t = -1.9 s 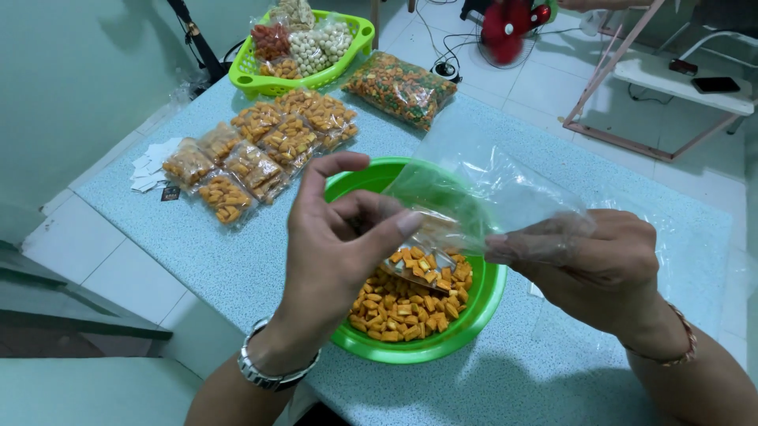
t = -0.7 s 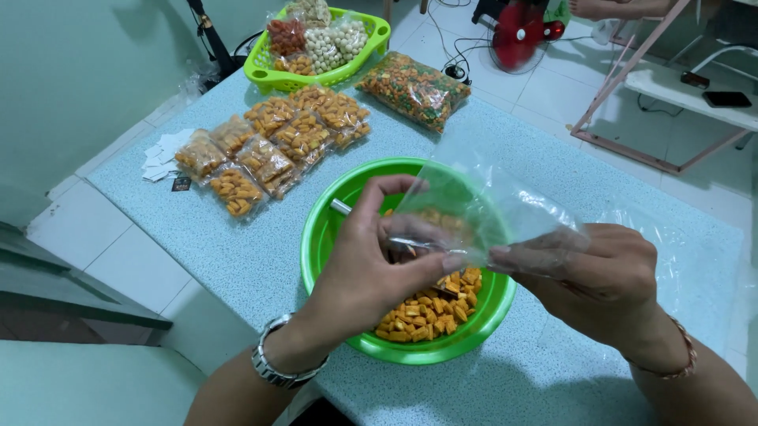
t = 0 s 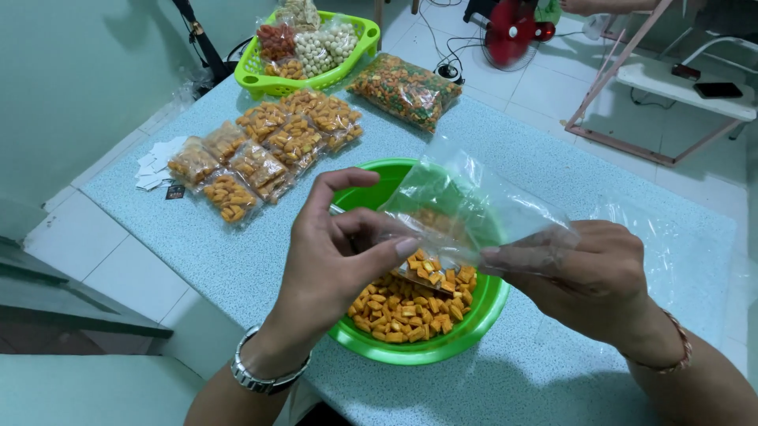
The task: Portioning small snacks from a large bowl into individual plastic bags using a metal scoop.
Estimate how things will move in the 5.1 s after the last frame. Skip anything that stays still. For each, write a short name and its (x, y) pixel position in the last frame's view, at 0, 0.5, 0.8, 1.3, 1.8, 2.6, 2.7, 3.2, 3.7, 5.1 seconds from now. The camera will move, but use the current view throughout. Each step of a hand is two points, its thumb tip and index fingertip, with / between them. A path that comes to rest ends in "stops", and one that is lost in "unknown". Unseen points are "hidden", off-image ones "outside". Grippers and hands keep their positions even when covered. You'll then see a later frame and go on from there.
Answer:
small clear plastic bag: (471, 215) (460, 222) (445, 228) (444, 218) (424, 315) (470, 354) (463, 355) (494, 373) (475, 368) (443, 239)
left hand: (416, 246)/(381, 184) (403, 237)/(371, 177) (438, 263)/(407, 181) (409, 251)/(375, 182) (444, 247)/(469, 223) (467, 287)/(453, 303) (467, 298)/(447, 321) (433, 369)/(455, 368) (436, 360)/(433, 377) (404, 269)/(436, 258)
right hand: (495, 270)/(491, 259) (483, 276)/(477, 264) (481, 283)/(475, 257) (523, 230)/(493, 221) (481, 298)/(459, 300) (501, 312)/(471, 313) (501, 313)/(467, 306) (501, 306)/(469, 291) (508, 329)/(459, 307) (476, 225)/(455, 210)

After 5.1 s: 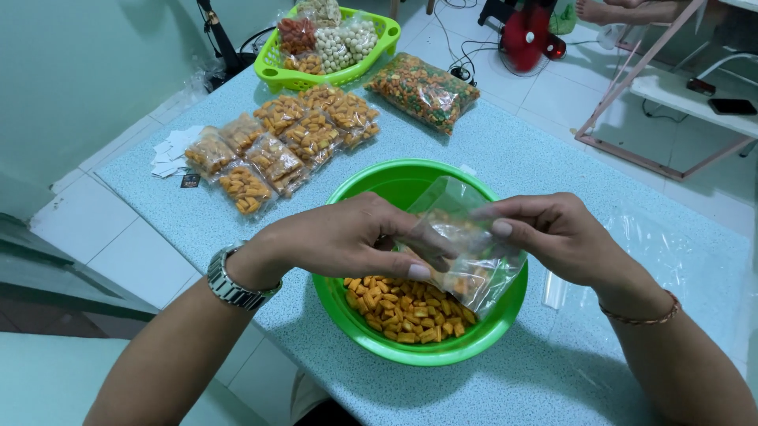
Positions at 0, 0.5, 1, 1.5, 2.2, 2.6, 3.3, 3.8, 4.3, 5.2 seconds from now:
small clear plastic bag: (464, 243) (455, 218) (461, 236) (493, 205) (487, 185) (463, 206) (454, 212) (456, 216) (458, 216) (505, 197)
metal scoop: (426, 254) (426, 254) (426, 254) (426, 254) (381, 242) (343, 206) (403, 194) (378, 189) (379, 200) (399, 272)
left hand: (428, 271)/(459, 262) (439, 228)/(461, 215) (442, 264)/(463, 250) (413, 241)/(433, 200) (354, 245)/(368, 223) (311, 216)/(318, 195) (358, 189)/(366, 188) (341, 190)/(358, 181) (325, 191)/(342, 192) (357, 267)/(363, 269)
right hand: (496, 230)/(474, 214) (466, 283)/(498, 150) (463, 284)/(469, 174) (486, 249)/(503, 140) (476, 212)/(523, 128) (471, 240)/(488, 152) (460, 248)/(472, 168) (462, 246)/(469, 170) (456, 246)/(467, 170) (509, 194)/(485, 149)

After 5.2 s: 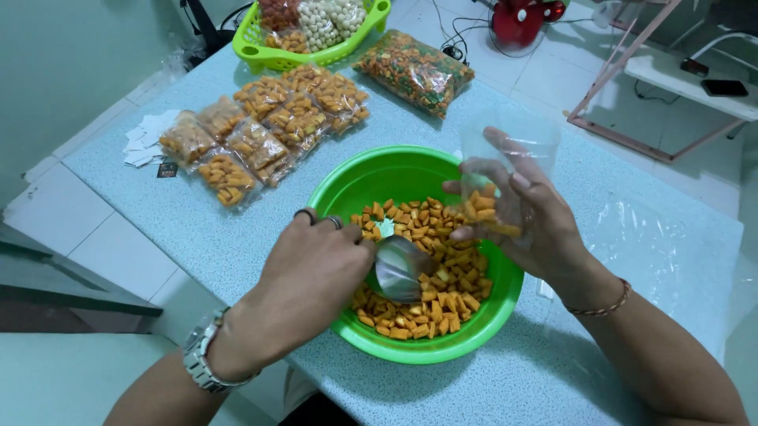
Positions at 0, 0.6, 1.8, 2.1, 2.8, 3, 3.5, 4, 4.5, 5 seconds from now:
small clear plastic bag: (505, 183) (460, 198) (459, 202) (502, 166) (464, 233) (465, 235) (455, 217) (455, 219) (463, 260) (510, 245)
metal scoop: (392, 264) (363, 232) (364, 183) (323, 192) (393, 229) stops
left hand: (348, 259)/(355, 260) (323, 241)/(336, 218) (316, 183)/(325, 164) (284, 215)/(292, 182) (446, 272)/(426, 209) (465, 300)/(430, 186) (433, 264)/(400, 176) (426, 260)/(420, 249) (404, 279)/(429, 181) (461, 267)/(463, 250)
right hand: (510, 181)/(484, 132) (459, 214)/(490, 139) (447, 228)/(469, 148) (504, 173)/(493, 130) (492, 253)/(448, 177) (492, 249)/(451, 185) (438, 271)/(429, 233) (435, 282)/(422, 230) (470, 295)/(439, 267) (528, 263)/(518, 223)

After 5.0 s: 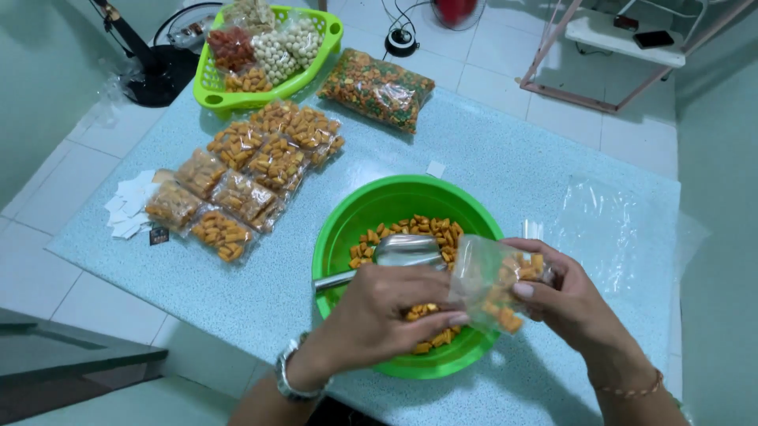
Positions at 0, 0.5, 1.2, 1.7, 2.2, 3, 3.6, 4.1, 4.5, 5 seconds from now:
small clear plastic bag: (497, 282) (500, 329) (474, 280) (498, 276) (494, 277) (494, 276) (485, 286) (490, 290) stops
metal scoop: (393, 260) (393, 260) (393, 260) (396, 270) (364, 267) (360, 278) (387, 298) (414, 285) stops
left hand: (465, 319)/(464, 304) (471, 365)/(479, 343) (407, 324)/(468, 299) (393, 312)/(368, 254) (333, 274)/(340, 257) (331, 298)/(333, 267) (357, 312)/(360, 283) (373, 295)/(389, 262) stops
right hand: (512, 288)/(497, 248) (522, 341)/(533, 295) (498, 289)/(489, 253) (526, 288)/(515, 244) (521, 288)/(512, 244) (520, 290)/(514, 242) (512, 302)/(508, 253) (511, 313)/(507, 262) (511, 316)/(508, 260) (509, 320)/(510, 259)

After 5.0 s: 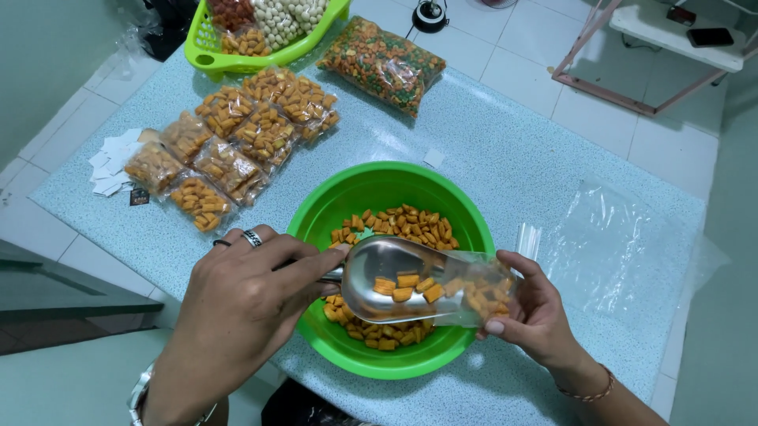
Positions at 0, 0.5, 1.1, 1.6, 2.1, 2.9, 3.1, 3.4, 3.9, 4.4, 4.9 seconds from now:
small clear plastic bag: (476, 290) (478, 293) (474, 292) (477, 289) (479, 285) (482, 260) (477, 264) (482, 301) (482, 276) (496, 288) (471, 303)
metal scoop: (372, 279) (379, 291) (371, 292) (363, 293) (372, 286) (359, 255) stops
left hand: (326, 285)/(344, 253) (325, 283)/(350, 261) (323, 296)/(342, 275) (322, 308)/(333, 281) (325, 293)/(344, 274) (331, 270)/(329, 243) (352, 284)/(342, 237) (458, 326)/(464, 307) (456, 304)/(461, 276) (493, 358)/(456, 237) (448, 318)/(447, 303)
right hand: (486, 324)/(497, 258) (487, 328)/(497, 262) (487, 324)/(495, 264) (486, 324)/(495, 266) (485, 321)/(493, 265) (501, 301)/(512, 246) (497, 309)/(512, 248) (489, 345)/(522, 250) (496, 321)/(548, 244) (499, 323)/(564, 240) (469, 345)/(474, 299)

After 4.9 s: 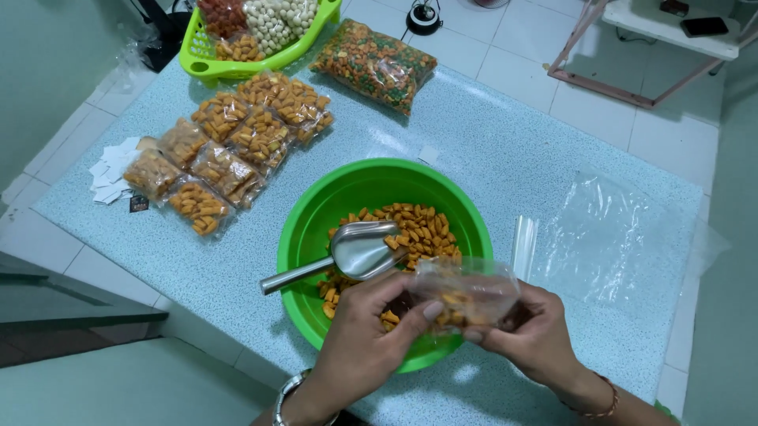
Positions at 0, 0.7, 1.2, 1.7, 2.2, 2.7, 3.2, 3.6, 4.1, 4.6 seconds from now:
small clear plastic bag: (464, 293) (431, 286) (430, 288) (428, 281) (422, 273) (424, 281) (416, 277) (415, 299) (405, 284) (407, 280)
left hand: (440, 307)/(440, 294) (409, 309)/(396, 258) (405, 301)/(407, 279) (421, 311)/(389, 240) (416, 303)/(387, 238) (414, 298)/(381, 231) (413, 302)/(378, 242) (432, 317)/(428, 277) (294, 264)/(263, 192) (237, 249)/(251, 216)
right hand: (465, 337)/(469, 292) (423, 326)/(409, 268) (413, 324)/(398, 288) (421, 320)/(411, 266) (433, 306)/(423, 246) (423, 301)/(412, 256) (423, 317)/(409, 290) (422, 332)/(411, 312) (422, 337)/(407, 315) (431, 336)/(412, 314)

